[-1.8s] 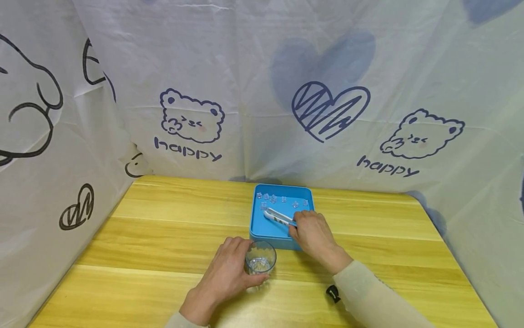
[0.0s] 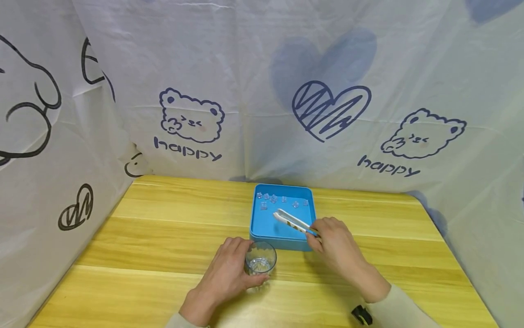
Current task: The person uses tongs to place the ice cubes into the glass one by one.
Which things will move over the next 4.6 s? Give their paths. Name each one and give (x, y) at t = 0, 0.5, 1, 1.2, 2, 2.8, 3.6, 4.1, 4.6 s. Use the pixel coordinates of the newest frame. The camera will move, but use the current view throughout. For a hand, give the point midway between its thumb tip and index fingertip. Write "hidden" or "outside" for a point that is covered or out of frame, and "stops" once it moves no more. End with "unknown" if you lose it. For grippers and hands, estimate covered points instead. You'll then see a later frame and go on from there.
white-tipped tongs: (299, 225) (297, 237) (292, 259) (292, 260) (293, 263) (293, 262) (293, 260) (296, 228) (294, 206)
clear ice cube: (278, 213) (273, 224) (264, 246) (264, 247) (264, 252) hidden hidden hidden hidden
right hand: (307, 230) (307, 242) (301, 260) (301, 263) (301, 266) (301, 266) (302, 263) (303, 233) (301, 213)

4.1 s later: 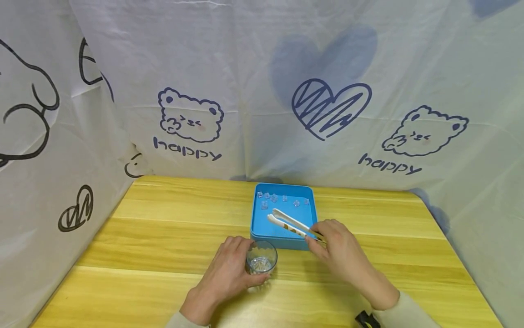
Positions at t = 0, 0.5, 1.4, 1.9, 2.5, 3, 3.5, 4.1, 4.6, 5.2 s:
white-tipped tongs: (296, 228) (294, 206) (281, 207) (276, 208) (276, 213) (283, 214) (290, 218) (290, 218) (296, 221) (300, 225)
clear ice cube: (264, 205) (264, 205) (264, 205) (264, 205) (264, 205) (268, 206) (274, 210) (275, 210) (277, 211) (280, 213)
right hand: (304, 233) (301, 212) (286, 213) (281, 214) (281, 217) (288, 218) (295, 222) (296, 224) (302, 227) (306, 233)

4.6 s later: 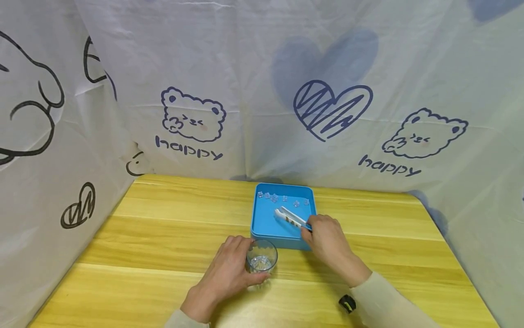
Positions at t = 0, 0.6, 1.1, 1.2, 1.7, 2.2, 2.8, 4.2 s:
white-tipped tongs: (296, 220) (300, 225) (298, 239) (296, 243) (291, 261) (291, 262) (291, 261) (302, 236)
clear ice cube: (278, 210) (281, 212) (273, 226) (271, 230) (263, 248) (263, 251) hidden hidden
right hand: (303, 227) (307, 232) (307, 247) (306, 251) (299, 264) (299, 265) (299, 265) (310, 243)

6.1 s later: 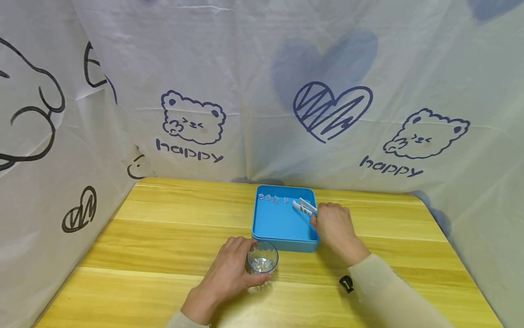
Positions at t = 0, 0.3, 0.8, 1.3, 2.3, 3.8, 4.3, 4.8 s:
white-tipped tongs: (309, 209) (308, 210) (308, 211) (308, 210) (308, 217) (290, 259) stops
clear ice cube: (297, 204) (297, 204) (297, 204) (295, 201) (290, 206) (262, 246) (263, 248) hidden
right hand: (313, 216) (312, 216) (312, 216) (313, 217) (315, 226) (299, 265) stops

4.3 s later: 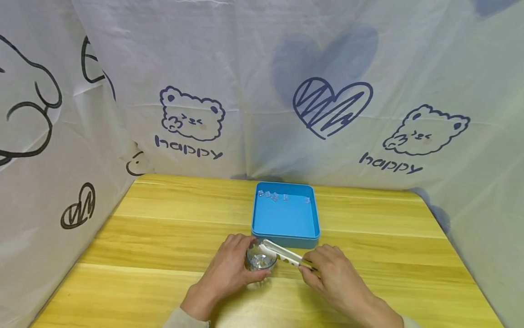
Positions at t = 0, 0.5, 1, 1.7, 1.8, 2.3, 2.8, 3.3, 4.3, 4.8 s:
white-tipped tongs: (290, 256) (290, 257) (290, 256) (290, 256) (290, 256) (290, 256) (291, 252) (300, 234) (312, 208) (303, 204)
right hand: (299, 262) (299, 262) (299, 261) (298, 261) (298, 261) (298, 261) (300, 257) (308, 241) (317, 218) (307, 211)

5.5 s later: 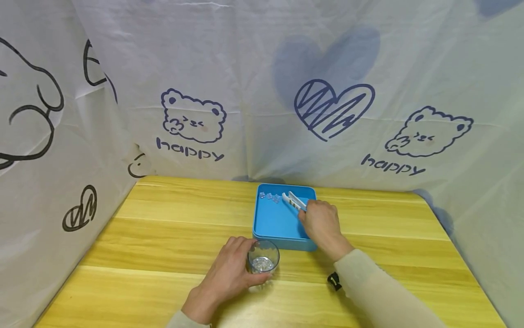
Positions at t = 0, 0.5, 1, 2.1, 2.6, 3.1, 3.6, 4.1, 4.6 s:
white-tipped tongs: (298, 204) (299, 206) (302, 209) (306, 218) (305, 228) (297, 243) (292, 256) stops
clear ice cube: (287, 198) (288, 198) (290, 200) (289, 205) (285, 213) (272, 229) (265, 241) stops
right hand: (302, 211) (303, 212) (306, 215) (312, 226) (312, 236) (306, 252) (302, 261) stops

